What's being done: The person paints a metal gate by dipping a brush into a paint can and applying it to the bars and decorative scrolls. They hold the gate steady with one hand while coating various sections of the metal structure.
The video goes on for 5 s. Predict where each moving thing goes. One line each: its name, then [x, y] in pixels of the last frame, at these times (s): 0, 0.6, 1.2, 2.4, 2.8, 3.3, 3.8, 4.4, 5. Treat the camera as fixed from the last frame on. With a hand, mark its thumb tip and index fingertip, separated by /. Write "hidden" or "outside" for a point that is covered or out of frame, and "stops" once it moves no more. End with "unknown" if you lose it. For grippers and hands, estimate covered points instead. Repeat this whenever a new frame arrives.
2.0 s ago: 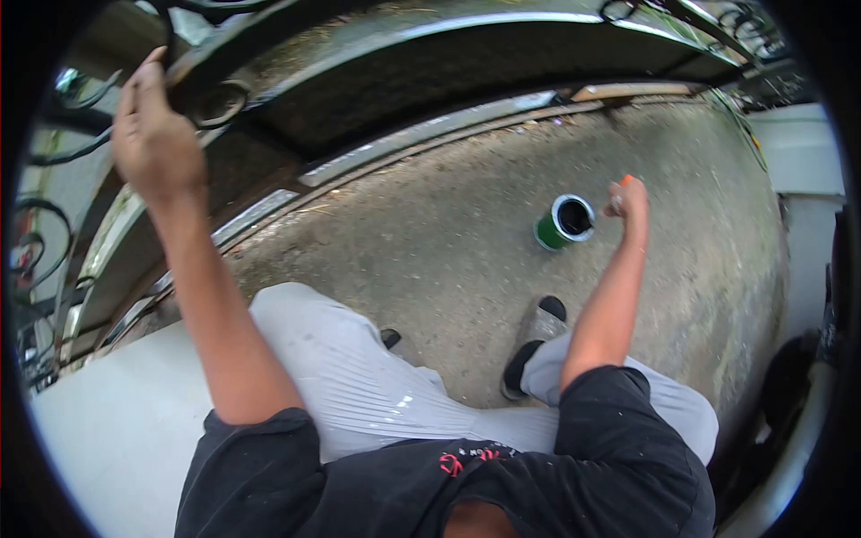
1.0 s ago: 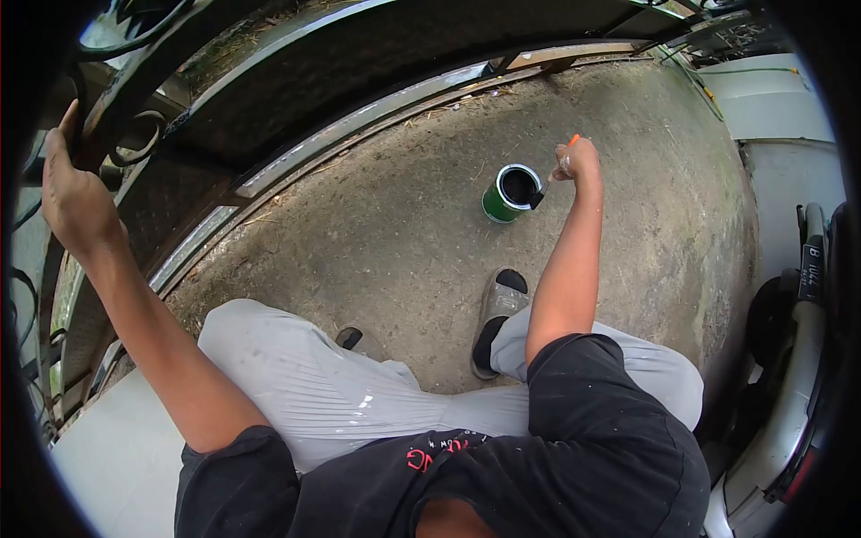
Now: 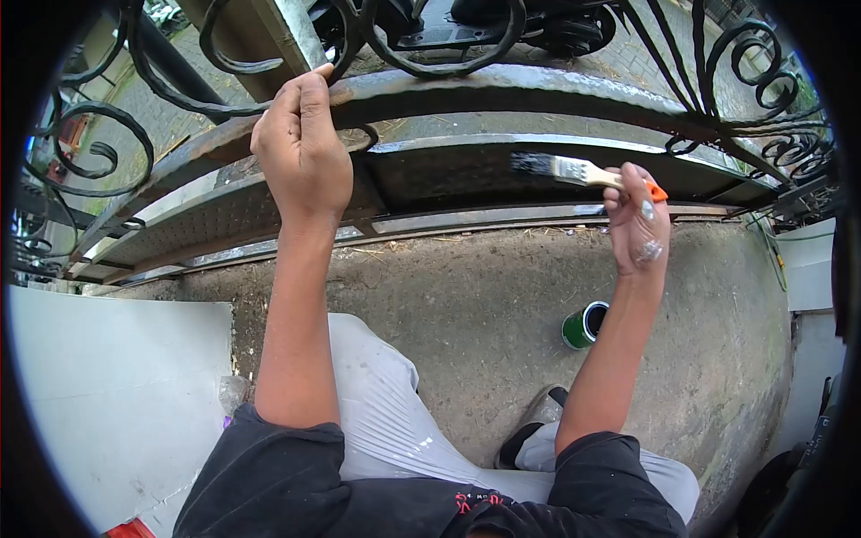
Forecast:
orange-handled paintbrush: [592, 175] [540, 141] [431, 176] [443, 152] [646, 164] [584, 156] [579, 162] [667, 167] [662, 171]
right hand: [632, 168]/[623, 167] [548, 123]/[548, 135] [437, 209]/[430, 191] [444, 143]/[454, 147] [644, 160]/[648, 160] [594, 150]/[595, 148] [579, 158]/[584, 152] [668, 166]/[670, 160] [662, 178]/[663, 165]

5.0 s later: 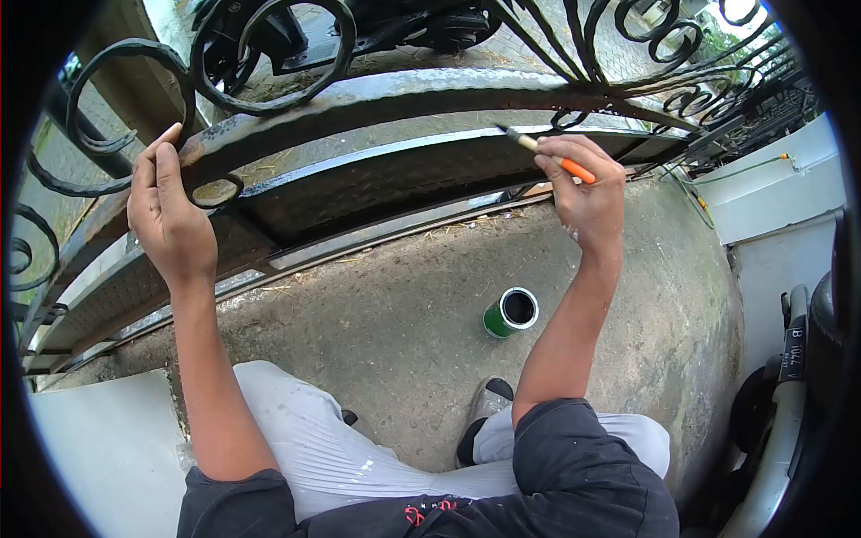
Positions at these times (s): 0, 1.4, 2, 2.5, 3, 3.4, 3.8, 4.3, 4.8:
orange-handled paintbrush: [541, 151] [386, 191] [263, 251] [380, 223] [288, 265] [301, 254] [357, 225] [288, 264] [275, 270]
right hand: [542, 158]/[541, 144] [379, 201]/[379, 188] [263, 266]/[258, 256] [376, 244]/[383, 237] [293, 278]/[294, 270] [302, 277]/[301, 267] [347, 239]/[354, 229] [284, 285]/[286, 281] [273, 292]/[269, 286]

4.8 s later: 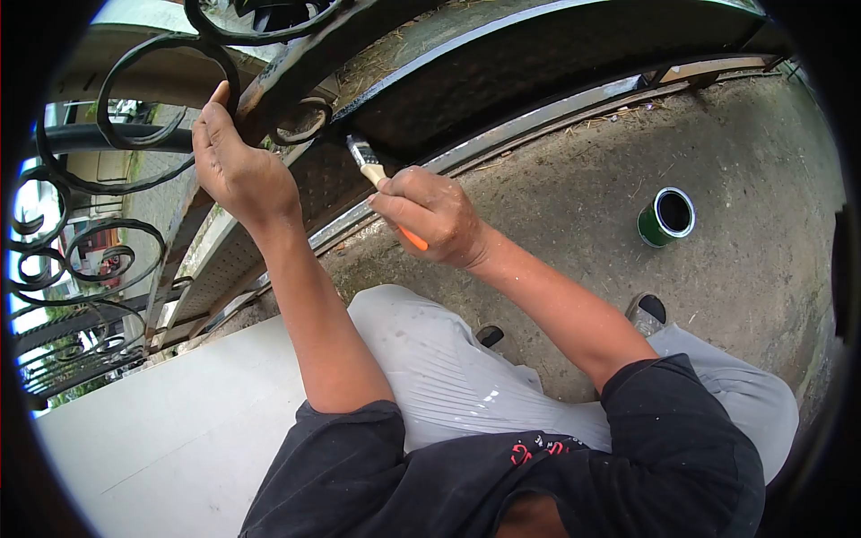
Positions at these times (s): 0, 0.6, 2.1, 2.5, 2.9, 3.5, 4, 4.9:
orange-handled paintbrush: [381, 183] [449, 143] [760, 170] [732, 203] [704, 195] [704, 207] [713, 215] [716, 215]
left hand: [202, 106]/[234, 76] [199, 113]/[229, 80] [206, 94]/[223, 84] [218, 81]/[227, 80] [205, 93]/[213, 90] [203, 98]/[209, 93] [209, 94]/[212, 88] [217, 87]/[226, 83]
right hand: [384, 207]/[374, 201] [454, 153]/[461, 145] [750, 159]/[757, 164] [739, 188]/[738, 198] [705, 185]/[706, 188] [708, 194]/[709, 201] [721, 196]/[720, 205] [725, 194]/[726, 202]

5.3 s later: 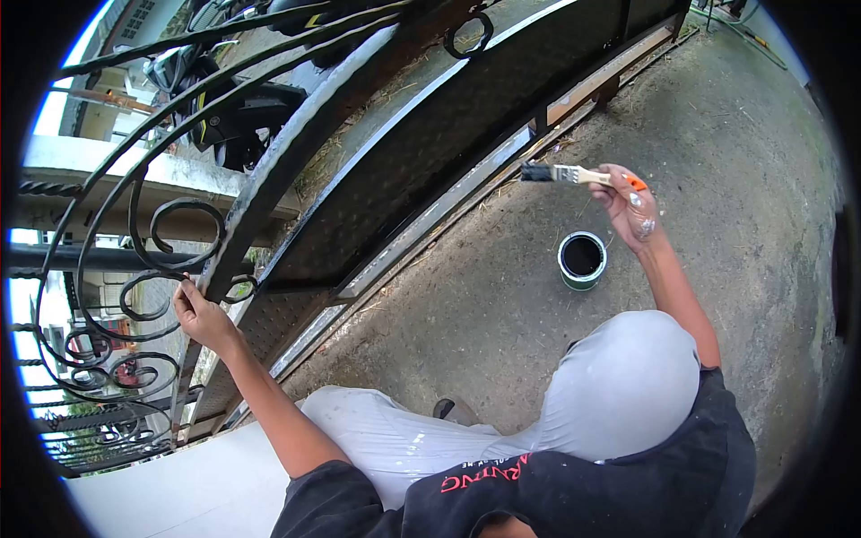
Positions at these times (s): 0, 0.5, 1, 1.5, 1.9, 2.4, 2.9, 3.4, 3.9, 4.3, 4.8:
orange-handled paintbrush: [584, 176] [492, 121] [406, 203] [423, 184] [376, 234] [295, 245] [371, 228] [346, 246] [316, 288] [324, 275] [327, 276]
right hand: [617, 171]/[600, 167] [500, 131]/[499, 121] [413, 217]/[409, 209] [426, 196]/[421, 188] [390, 248]/[382, 242] [289, 244]/[294, 237] [375, 242]/[371, 232] [352, 257]/[347, 250] [324, 302]/[318, 296] [328, 290]/[324, 283] [331, 287]/[326, 283]

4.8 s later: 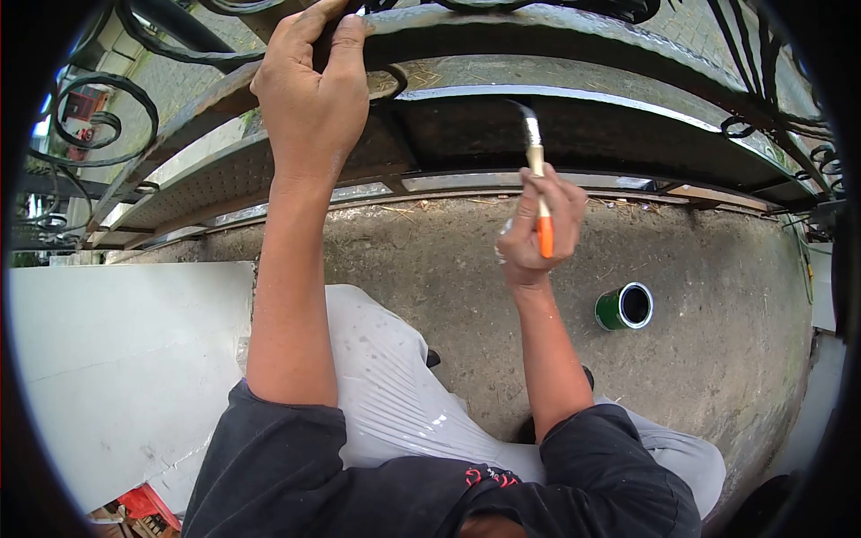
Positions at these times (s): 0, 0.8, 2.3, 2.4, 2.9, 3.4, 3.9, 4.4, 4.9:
orange-handled paintbrush: [537, 169] [411, 192] [679, 153] [688, 147] [687, 152] [672, 153] [761, 159] [771, 164] [772, 175]
right hand: [526, 183]/[529, 175] [405, 223]/[402, 215] [677, 154]/[677, 146] [691, 147]/[687, 141] [682, 151]/[686, 141] [670, 144]/[672, 139] [764, 160]/[766, 154] [771, 162]/[771, 156] [780, 174]/[777, 168]

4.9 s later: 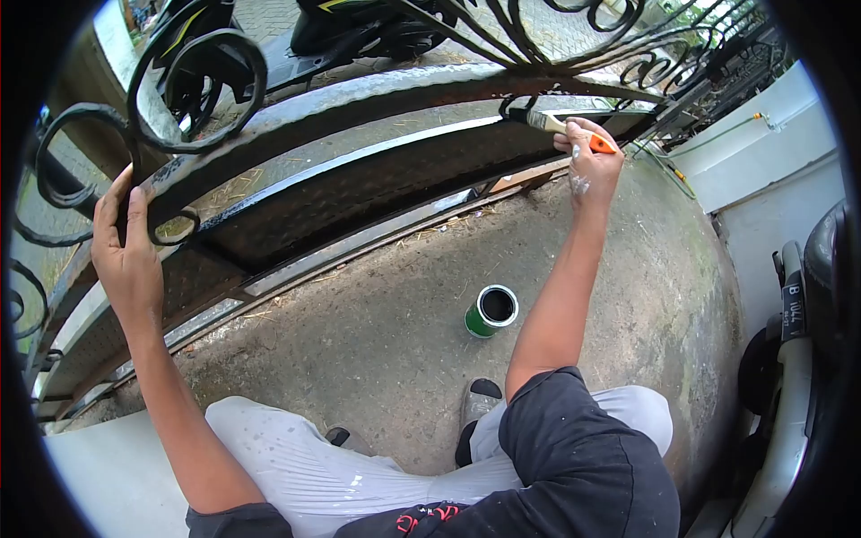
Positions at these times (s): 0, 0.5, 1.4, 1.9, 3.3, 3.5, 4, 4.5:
orange-handled paintbrush: [561, 128] [561, 140] [558, 151] [689, 138] [484, 276] [484, 274] [459, 281] [455, 273]
left hand: [131, 190]/[132, 169] [131, 190]/[130, 173] [135, 187]/[135, 170] [127, 196]/[124, 175] [441, 316]/[424, 311] [450, 326]/[419, 324] [412, 340]/[404, 313] [407, 354]/[399, 324]
right hand: [569, 121]/[566, 118] [572, 141]/[571, 135] [576, 177]/[566, 169] [711, 200]/[702, 182] [498, 288]/[494, 287] [497, 286]/[493, 285] [472, 292]/[470, 289] [462, 288]/[458, 287]

